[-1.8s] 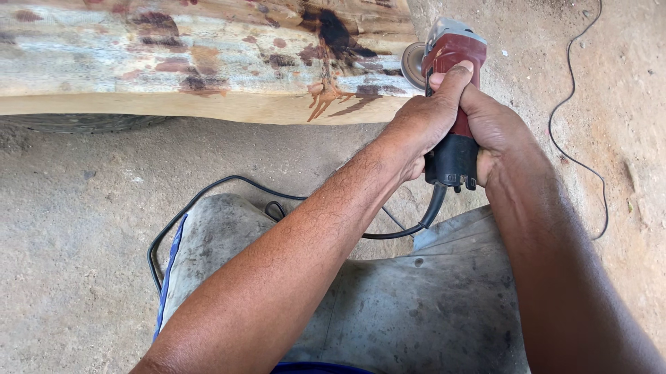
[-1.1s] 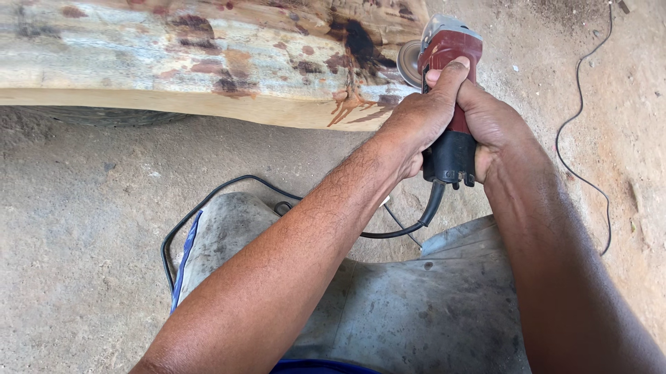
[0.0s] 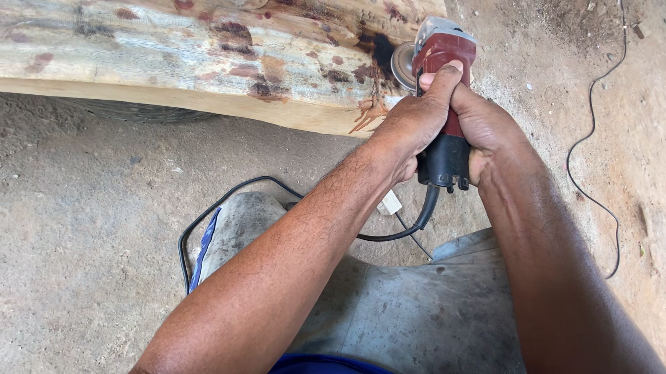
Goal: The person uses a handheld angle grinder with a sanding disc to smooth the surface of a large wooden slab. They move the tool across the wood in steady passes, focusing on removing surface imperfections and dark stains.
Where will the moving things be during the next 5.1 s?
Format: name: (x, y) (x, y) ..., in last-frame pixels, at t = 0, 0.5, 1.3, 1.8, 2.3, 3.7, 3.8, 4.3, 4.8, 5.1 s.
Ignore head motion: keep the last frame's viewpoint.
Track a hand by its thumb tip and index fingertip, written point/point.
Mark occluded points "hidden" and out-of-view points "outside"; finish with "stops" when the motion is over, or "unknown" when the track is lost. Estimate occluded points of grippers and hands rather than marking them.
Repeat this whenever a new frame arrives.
red and black angle grinder: (444, 104) (487, 126) (470, 114) (459, 111) (447, 107) (451, 118) (447, 116) (435, 114) (475, 147) (468, 146)
left hand: (457, 61)/(452, 114) (503, 92)/(487, 141) (485, 76)/(473, 128) (473, 72)/(462, 126) (455, 77)/(452, 128) (461, 81)/(455, 120) (458, 79)/(453, 117) (444, 77)/(445, 117) (493, 112)/(480, 155) (483, 113)/(474, 154)
right hand: (429, 76)/(421, 92) (472, 99)/(460, 112) (457, 88)/(447, 103) (442, 84)/(434, 100) (431, 90)/(422, 106) (433, 94)/(421, 109) (429, 92)/(419, 108) (416, 91)/(408, 106) (461, 119)/(451, 131) (452, 122)/(442, 132)

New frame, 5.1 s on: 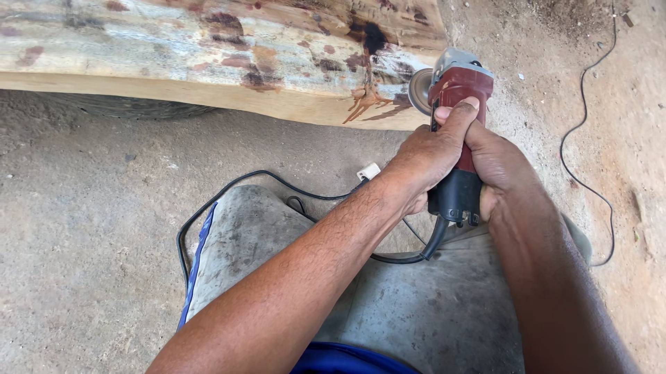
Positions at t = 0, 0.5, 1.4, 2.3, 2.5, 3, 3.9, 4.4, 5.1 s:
red and black angle grinder: (459, 135) (435, 124) (440, 122) (419, 96) (417, 96) (406, 94) (436, 112) (412, 105) (391, 102)
left hand: (473, 101)/(466, 144) (446, 89)/(438, 134) (450, 85)/(444, 128) (428, 59)/(430, 102) (425, 58)/(427, 100) (413, 55)/(415, 99) (447, 76)/(444, 111) (420, 69)/(422, 113) (393, 65)/(403, 103)
right hand: (442, 111)/(433, 121) (418, 98)/(406, 117) (422, 94)/(410, 110) (400, 73)/(392, 91) (396, 71)/(388, 91) (379, 71)/(374, 89) (418, 87)/(408, 103) (390, 82)/(384, 98) (368, 79)/(364, 97)

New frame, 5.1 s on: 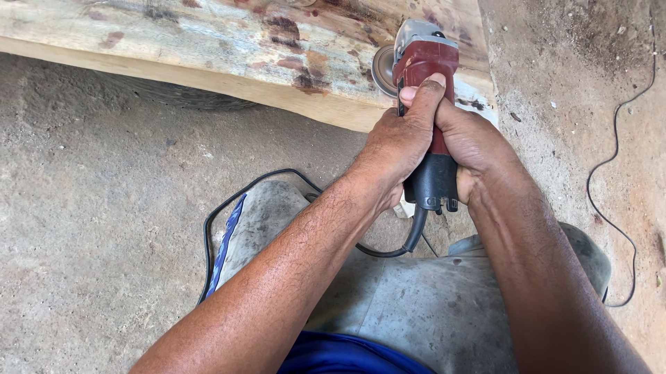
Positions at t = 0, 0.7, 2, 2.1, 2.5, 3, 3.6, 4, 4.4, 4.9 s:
red and black angle grinder: (430, 113) (435, 117) (379, 118) (376, 115) (449, 141) (398, 127) (464, 127) (460, 119) (441, 108) (403, 92)
left hand: (439, 78)/(439, 116) (449, 87)/(444, 128) (386, 88)/(391, 120) (382, 88)/(384, 119) (473, 112)/(464, 138) (409, 94)/(408, 127) (489, 96)/(471, 137) (489, 91)/(472, 131) (465, 77)/(454, 119) (417, 57)/(413, 105)
right hand: (412, 89)/(403, 107) (413, 93)/(402, 110) (351, 98)/(352, 115) (355, 99)/(354, 117) (431, 114)/(426, 122) (374, 107)/(372, 123) (446, 96)/(436, 110) (447, 92)/(435, 106) (425, 80)/(415, 95) (379, 63)/(374, 80)

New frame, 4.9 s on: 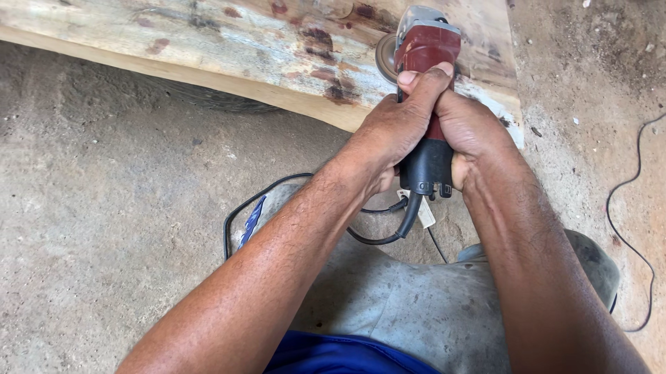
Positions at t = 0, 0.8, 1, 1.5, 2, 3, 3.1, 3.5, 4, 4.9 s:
red and black angle grinder: (428, 100) (521, 148) (521, 145) (503, 126) (495, 119) (428, 91) (408, 84) (519, 141) (510, 136) (482, 115)
left hand: (445, 67)/(436, 113) (555, 126)/(520, 160) (556, 124)/(521, 157) (537, 106)/(504, 140) (527, 97)/(501, 136) (448, 64)/(434, 106) (428, 55)/(417, 92) (553, 120)/(519, 150) (545, 117)/(517, 147) (512, 92)/(487, 125)
right hand: (407, 71)/(400, 87) (516, 117)/(502, 127) (517, 114)/(503, 125) (498, 99)/(483, 112) (488, 91)/(475, 107) (409, 66)/(402, 84) (393, 59)/(387, 76) (510, 110)/(494, 123) (501, 109)/(486, 121) (470, 87)/(457, 102)

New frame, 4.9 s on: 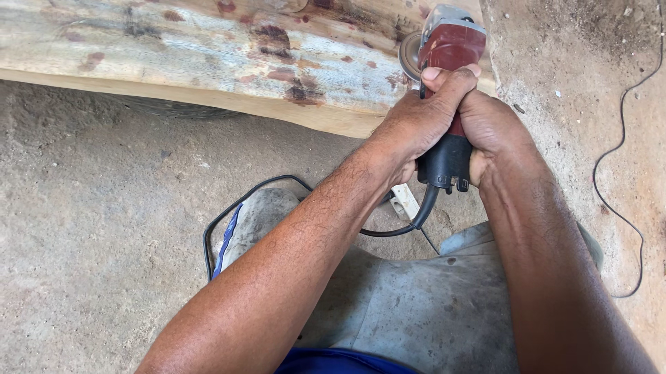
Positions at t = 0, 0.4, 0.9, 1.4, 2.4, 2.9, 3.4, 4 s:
red and black angle grinder: (450, 98) (363, 72) (519, 123) (496, 107) (440, 77) (482, 102) (545, 161) (461, 84)
left hand: (475, 72)/(458, 107) (373, 41)/(373, 79) (552, 100)/(519, 138) (529, 84)/(499, 122) (462, 48)/(446, 92) (509, 79)/(478, 115) (582, 141)/(541, 170) (488, 63)/(461, 106)
right hand: (433, 69)/(424, 85) (343, 53)/(344, 72) (512, 93)/(499, 107) (490, 78)/(475, 94) (424, 48)/(414, 70) (470, 68)/(456, 86) (542, 131)/(531, 144) (450, 53)/(436, 77)

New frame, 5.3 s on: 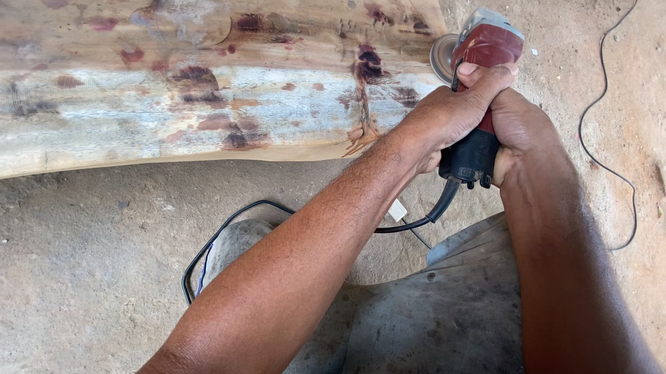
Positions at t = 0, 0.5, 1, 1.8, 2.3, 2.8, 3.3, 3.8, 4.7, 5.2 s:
red and black angle grinder: (479, 98) (444, 78) (368, 55) (465, 112) (423, 94) (377, 77) (426, 74) (500, 113) (480, 67) (453, 47)
left hand: (508, 70)/(481, 115) (468, 50)/(452, 99) (378, 21)/(391, 67) (493, 88)/(474, 124) (447, 63)/(435, 101) (390, 47)/(394, 87) (448, 47)/(433, 76) (531, 87)/(498, 119) (511, 36)/(492, 75) (481, 14)/(469, 49)
right hand: (469, 68)/(463, 85) (429, 49)/(422, 65) (343, 25)/(347, 45) (450, 85)/(445, 96) (404, 66)/(403, 87) (352, 49)/(353, 72) (407, 42)/(402, 59) (492, 79)/(480, 89) (472, 32)/(459, 52) (438, 10)/(426, 33)

